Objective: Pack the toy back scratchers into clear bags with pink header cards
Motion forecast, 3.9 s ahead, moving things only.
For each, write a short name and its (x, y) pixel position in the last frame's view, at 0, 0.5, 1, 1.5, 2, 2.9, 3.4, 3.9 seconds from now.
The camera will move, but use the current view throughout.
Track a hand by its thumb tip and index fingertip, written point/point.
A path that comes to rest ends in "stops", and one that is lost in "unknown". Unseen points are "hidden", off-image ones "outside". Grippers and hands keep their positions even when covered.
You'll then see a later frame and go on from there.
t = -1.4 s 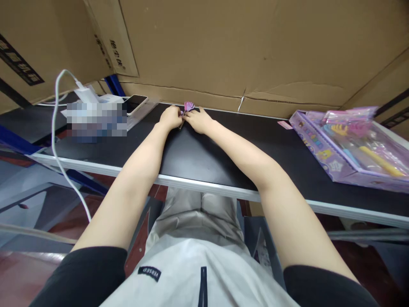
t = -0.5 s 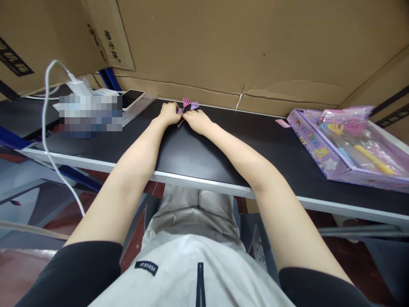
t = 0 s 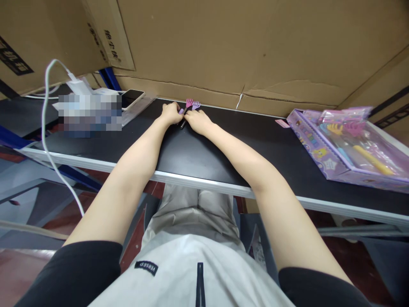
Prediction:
purple telescopic back scratcher: (189, 116) (190, 117) (204, 121) (219, 124) (222, 126) (229, 124) (230, 123) (228, 119)
purple handle grip: (180, 112) (181, 111) (181, 110) (176, 110) (179, 106) (194, 106) (198, 118) hidden
left hand: (182, 113)/(180, 111) (182, 114)/(181, 112) (183, 112)/(181, 110) (182, 108)/(181, 105) (184, 105)/(181, 101) (200, 108)/(195, 106) (203, 123)/(199, 120) unknown
right hand: (189, 117)/(186, 119) (190, 117)/(188, 120) (204, 122)/(201, 125) (214, 127)/(211, 126) (218, 128)/(214, 128) (223, 124)/(218, 125) (226, 122)/(221, 123) (223, 119)/(218, 120)

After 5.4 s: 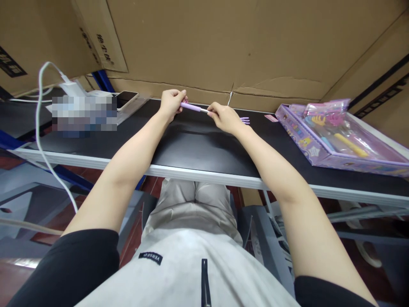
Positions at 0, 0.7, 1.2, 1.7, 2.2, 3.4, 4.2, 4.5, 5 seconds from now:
purple telescopic back scratcher: (216, 113) (212, 110) (215, 109) (216, 109) (216, 108) (217, 110) (213, 114) (202, 113) (199, 120)
purple handle grip: (190, 107) (184, 106) (190, 105) (193, 106) (194, 106) (199, 109) (199, 127) (195, 127) (196, 130)
left hand: (189, 90)/(186, 99) (179, 96)/(177, 100) (186, 94)/(183, 96) (188, 92)/(186, 92) (188, 93)/(188, 93) (200, 105)/(195, 110) (210, 121)/(207, 124) (202, 122)/(200, 121) (201, 122)/(199, 122)
right hand: (209, 112)/(206, 111) (215, 111)/(216, 117) (217, 111)/(217, 117) (218, 110)/(218, 115) (218, 109)/(217, 116) (218, 111)/(218, 115) (221, 107)/(216, 100) (217, 116)/(218, 109) (218, 121)/(217, 122)

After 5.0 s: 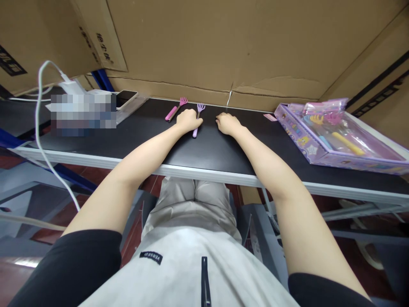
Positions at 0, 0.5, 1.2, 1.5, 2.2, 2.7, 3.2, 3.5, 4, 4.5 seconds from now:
purple telescopic back scratcher: (198, 119) (198, 119) (198, 119) (198, 119) (198, 119) (199, 119) (206, 112) (211, 112) (213, 106) (213, 107)
purple handle grip: (196, 130) (193, 128) (193, 128) (193, 128) (193, 129) (192, 128) (194, 122) (197, 122) (196, 112) (196, 114)
left hand: (200, 122)/(198, 121) (194, 120)/(193, 124) (189, 121)/(192, 123) (190, 122)/(192, 123) (201, 125)/(194, 124) (196, 125)/(193, 126) (200, 119)/(197, 121) (202, 121)/(201, 120) (205, 113)/(198, 118) (205, 115)/(199, 116)
right hand: (217, 121)/(216, 121) (217, 121)/(216, 121) (217, 121)/(216, 121) (217, 121)/(216, 121) (217, 121)/(216, 121) (217, 121)/(216, 121) (218, 109)/(217, 108) (220, 93)/(217, 103) (218, 96)/(216, 103) (215, 93)/(222, 102)

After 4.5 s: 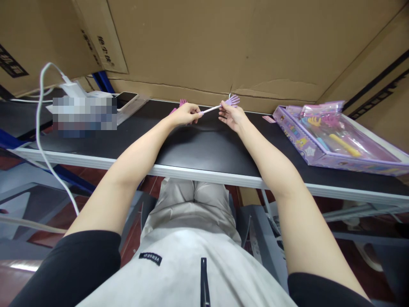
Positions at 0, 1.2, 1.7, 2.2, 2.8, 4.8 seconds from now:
purple telescopic back scratcher: (213, 109) (211, 101) (214, 99) (217, 99) (210, 105) (210, 99)
purple handle grip: (196, 115) (178, 107) (161, 103) (175, 106) (191, 109) hidden
left hand: (205, 116)/(199, 118) (189, 110)/(183, 111) (176, 105)/(169, 107) unknown
right hand: (215, 95)/(221, 104) (239, 84)/(239, 96) (269, 77)/(262, 99) (270, 76)/(267, 98) (217, 86)/(218, 101) (224, 82)/(222, 95)

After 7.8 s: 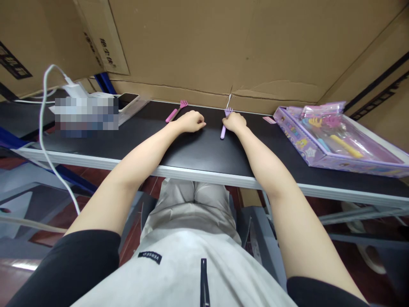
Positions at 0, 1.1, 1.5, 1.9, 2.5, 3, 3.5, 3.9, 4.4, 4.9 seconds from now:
long clear plastic bag: (133, 111) (133, 111) (133, 111) (133, 111) (129, 112) (130, 111) (131, 109) (151, 87) (193, 109) (189, 97)
left hand: (203, 125)/(201, 129) (202, 125)/(200, 130) (202, 124)/(200, 129) (173, 98)/(164, 98) (158, 118)/(143, 110) (161, 118)/(145, 111) (159, 107)/(144, 105) (177, 85)/(169, 89) (192, 98)/(191, 96) (201, 108)/(202, 87)

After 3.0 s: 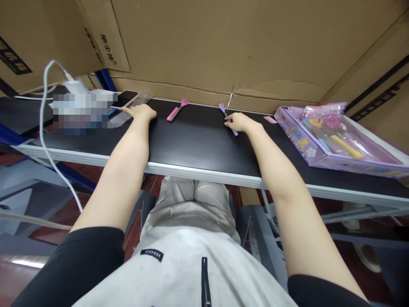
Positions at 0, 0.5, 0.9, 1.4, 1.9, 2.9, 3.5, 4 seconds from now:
long clear plastic bag: (131, 108) (132, 107) (154, 85) (195, 108) (192, 95) (180, 108) (177, 108) (169, 110)
left hand: (162, 116)/(146, 109) (160, 105)/(145, 103) (179, 83)/(170, 87) (194, 96)/(193, 94) (202, 107)/(204, 85) (199, 119)/(206, 115) (198, 120)/(203, 117) (194, 120)/(198, 119)
right hand: (226, 125)/(223, 119) (226, 124)/(223, 120) (219, 117)/(218, 110) (200, 121)/(196, 100) (209, 101)/(208, 97) (202, 121)/(210, 118) (203, 128)/(208, 119) (208, 122)/(213, 116)

